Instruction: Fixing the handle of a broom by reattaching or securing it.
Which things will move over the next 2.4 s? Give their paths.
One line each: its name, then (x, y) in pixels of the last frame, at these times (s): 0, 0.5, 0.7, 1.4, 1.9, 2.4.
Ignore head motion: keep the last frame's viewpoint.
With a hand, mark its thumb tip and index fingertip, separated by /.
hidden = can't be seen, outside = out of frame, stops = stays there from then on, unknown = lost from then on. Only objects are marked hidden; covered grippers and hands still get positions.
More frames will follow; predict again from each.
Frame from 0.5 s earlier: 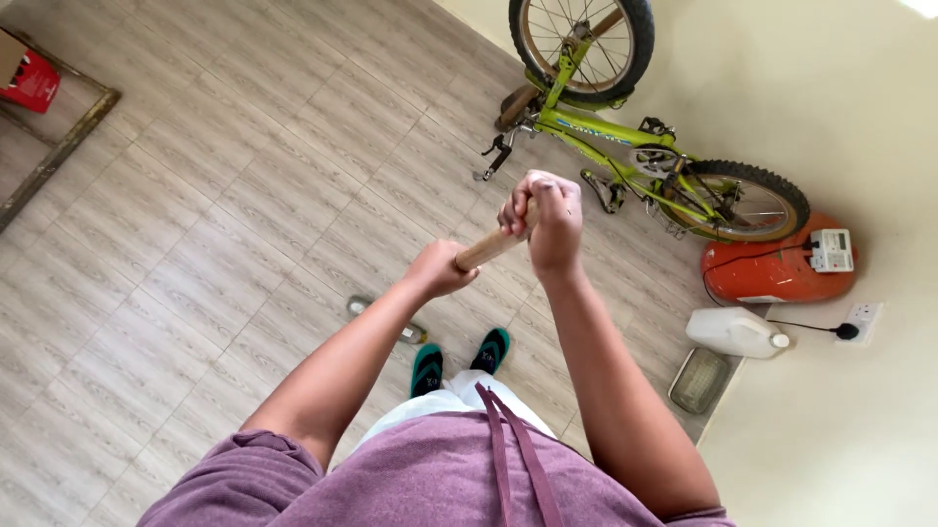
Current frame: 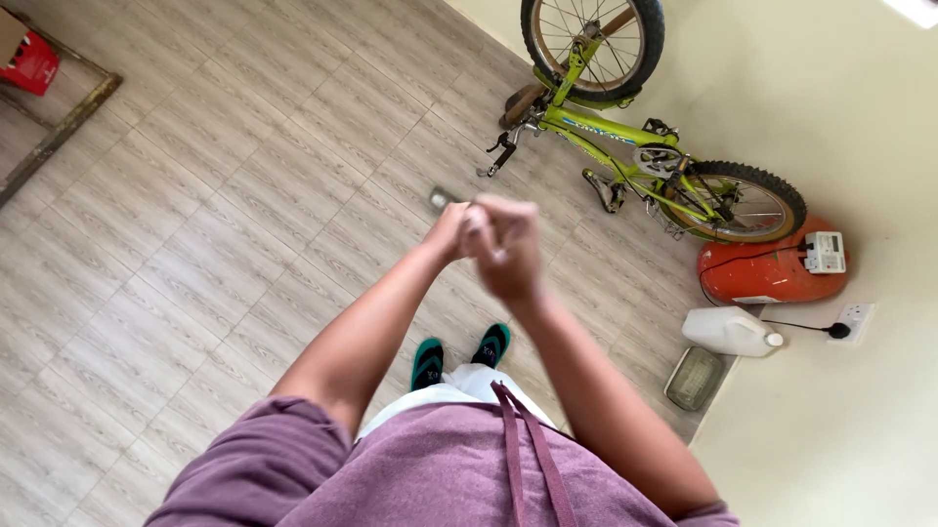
broom with wooden handle: (478, 227) (474, 227) (464, 241) (469, 244) (454, 236) (453, 251)
left hand: (496, 222)/(494, 221) (480, 257)/(463, 250) (462, 269)/(452, 263) (464, 273)/(456, 264) (458, 262)/(447, 260) (448, 279)/(439, 276)
right hand: (481, 204)/(473, 238) (518, 145)/(505, 180) (509, 166)/(494, 198) (520, 170)/(503, 201) (502, 154)/(489, 185) (495, 172)/(491, 200)

